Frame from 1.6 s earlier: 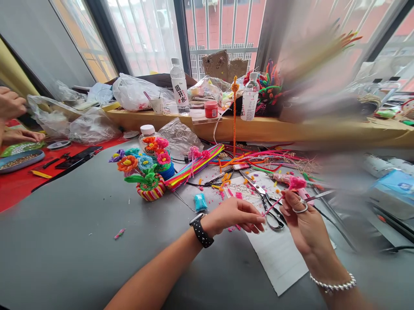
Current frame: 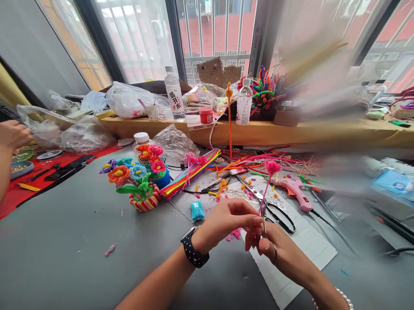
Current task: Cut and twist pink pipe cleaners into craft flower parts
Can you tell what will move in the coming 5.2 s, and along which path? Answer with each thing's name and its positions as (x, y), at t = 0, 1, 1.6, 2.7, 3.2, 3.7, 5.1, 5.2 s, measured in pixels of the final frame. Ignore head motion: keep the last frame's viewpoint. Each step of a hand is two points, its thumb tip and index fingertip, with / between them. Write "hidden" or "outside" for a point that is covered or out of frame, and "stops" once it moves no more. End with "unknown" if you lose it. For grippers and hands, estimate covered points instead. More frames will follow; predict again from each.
pink pipe cleaner flower with stem: (272, 169) (270, 170) (272, 169) (251, 172) (250, 169) (214, 147) (192, 161) (195, 162)
small silver scissors: (267, 236) (267, 226) (270, 224) (262, 219) (256, 225) (257, 220) (254, 222) (255, 225)
left hand: (264, 220)/(259, 223) (264, 219)/(260, 221) (264, 219)/(264, 221) (235, 190)/(237, 191) (238, 192)/(238, 193) (228, 183)/(228, 182) (186, 178)/(180, 179) (191, 176)/(183, 173)
right hand: (265, 242)/(251, 252) (258, 233)/(265, 266) (274, 240)/(263, 260) (247, 228)/(249, 225) (243, 234)/(247, 236) (251, 231)/(257, 232) (258, 231)/(259, 228) (258, 231)/(259, 228)

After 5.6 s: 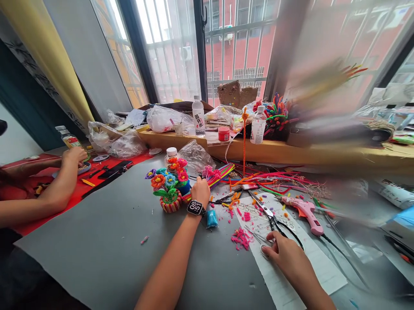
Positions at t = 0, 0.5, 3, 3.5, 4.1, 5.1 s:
long pink pipe cleaner: hidden hidden hidden (275, 142) (278, 189) (284, 188)
long pink pipe cleaner: hidden hidden hidden (277, 149) (268, 195) (278, 192)
left hand: (206, 184)/(205, 185) (204, 183)/(203, 184) (204, 185)/(205, 184) (206, 185)/(206, 184) (211, 183)/(209, 177) (227, 192)/(228, 198)

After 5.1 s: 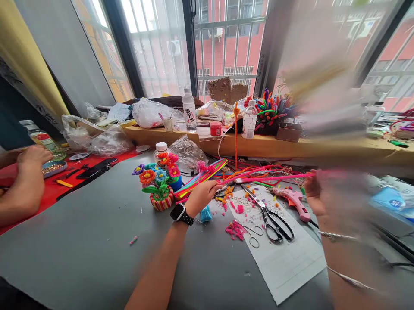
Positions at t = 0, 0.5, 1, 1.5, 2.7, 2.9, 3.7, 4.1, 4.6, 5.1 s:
long pink pipe cleaner: (275, 178) (270, 178) (274, 185) (262, 187) (262, 200) (259, 179) (255, 181) (239, 183) (238, 183) (235, 182)
long pink pipe cleaner: (270, 180) (235, 203) stops
left hand: (220, 185)/(221, 191) (231, 190)/(231, 178) (227, 189)/(229, 189) (231, 188)/(230, 179) (232, 188)/(232, 188) (224, 181)/(224, 181) (219, 177)/(218, 177) (217, 176)/(216, 177) (214, 175)/(212, 176) (212, 175)/(210, 175)
right hand: (315, 170)/(316, 172) (284, 175)/(283, 172) (292, 171)/(286, 172) (264, 188)/(264, 191) (258, 191)/(257, 192) (257, 193)/(256, 173) (254, 195)/(252, 180) (258, 191)/(252, 187) (260, 190)/(256, 188) (256, 190)/(255, 189)

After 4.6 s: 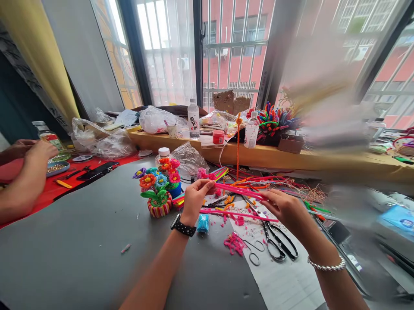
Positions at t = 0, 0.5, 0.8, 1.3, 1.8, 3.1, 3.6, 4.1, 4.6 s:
left hand: (215, 182)/(213, 183) (213, 182)/(211, 182) (215, 182)/(212, 183) (221, 187)/(219, 188) (224, 190)/(222, 192) (222, 189)/(221, 188) (218, 195)/(218, 197) (214, 191)/(214, 193) (216, 191)/(216, 193)
right hand: (262, 199)/(258, 197) (258, 199)/(257, 199) (258, 198)/(256, 198) (269, 189)/(265, 191) (274, 187)/(270, 191) (261, 202)/(261, 205) (261, 204)/(266, 209) (261, 198)/(257, 189) (262, 203)/(259, 200)

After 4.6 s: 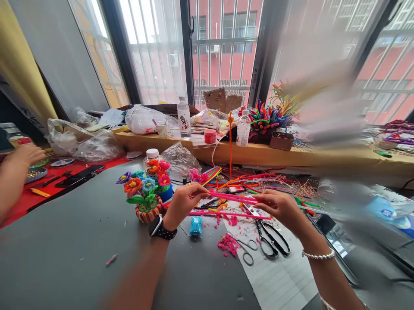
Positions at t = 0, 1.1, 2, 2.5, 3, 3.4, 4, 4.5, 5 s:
long pink pipe cleaner: (233, 198) (232, 197) (229, 195) (219, 189) (213, 178) (223, 198) (218, 200) (213, 201) (213, 201)
long pink pipe cleaner: (228, 214) (228, 214) (228, 214) (226, 215) (237, 198) (257, 181) (244, 195) (245, 201) (247, 208)
left hand: (208, 195)/(208, 197) (207, 193)/(208, 195) (203, 191)/(204, 194) (202, 190)/(202, 192) (190, 180)/(190, 181) (214, 194)/(205, 180) (226, 194)/(230, 194) (217, 191)/(217, 193) (215, 190)/(216, 188)
right hand: (254, 204)/(252, 201) (257, 202)/(258, 204) (255, 202)/(255, 203) (247, 217)/(245, 221) (259, 201)/(261, 205) (264, 193)/(263, 195) (251, 188)/(242, 192) (263, 185)/(256, 187) (246, 195)/(240, 192)

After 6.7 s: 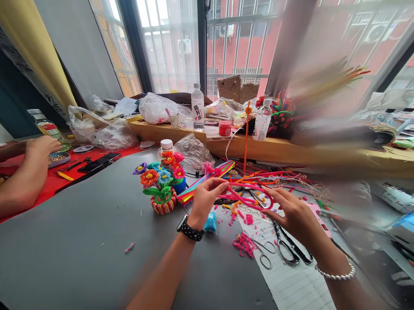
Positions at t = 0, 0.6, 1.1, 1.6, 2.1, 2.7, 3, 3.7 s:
long pink pipe cleaner: (257, 195) (250, 195) (249, 191) (246, 190) (247, 182) (249, 211) (251, 219) (241, 206)
left hand: (229, 184)/(228, 184) (229, 184)/(228, 183) (229, 185)/(228, 187) (224, 181)/(223, 183) (226, 180)/(226, 176) (258, 211)/(259, 219) (261, 220)/(260, 231) (249, 206)/(248, 216)
right hand: (263, 209)/(262, 189) (267, 205)/(264, 194) (273, 201)/(267, 194) (273, 200)/(265, 197) (271, 199)/(261, 195) (254, 202)/(250, 201) (256, 201)/(256, 206) (283, 189)/(282, 189)

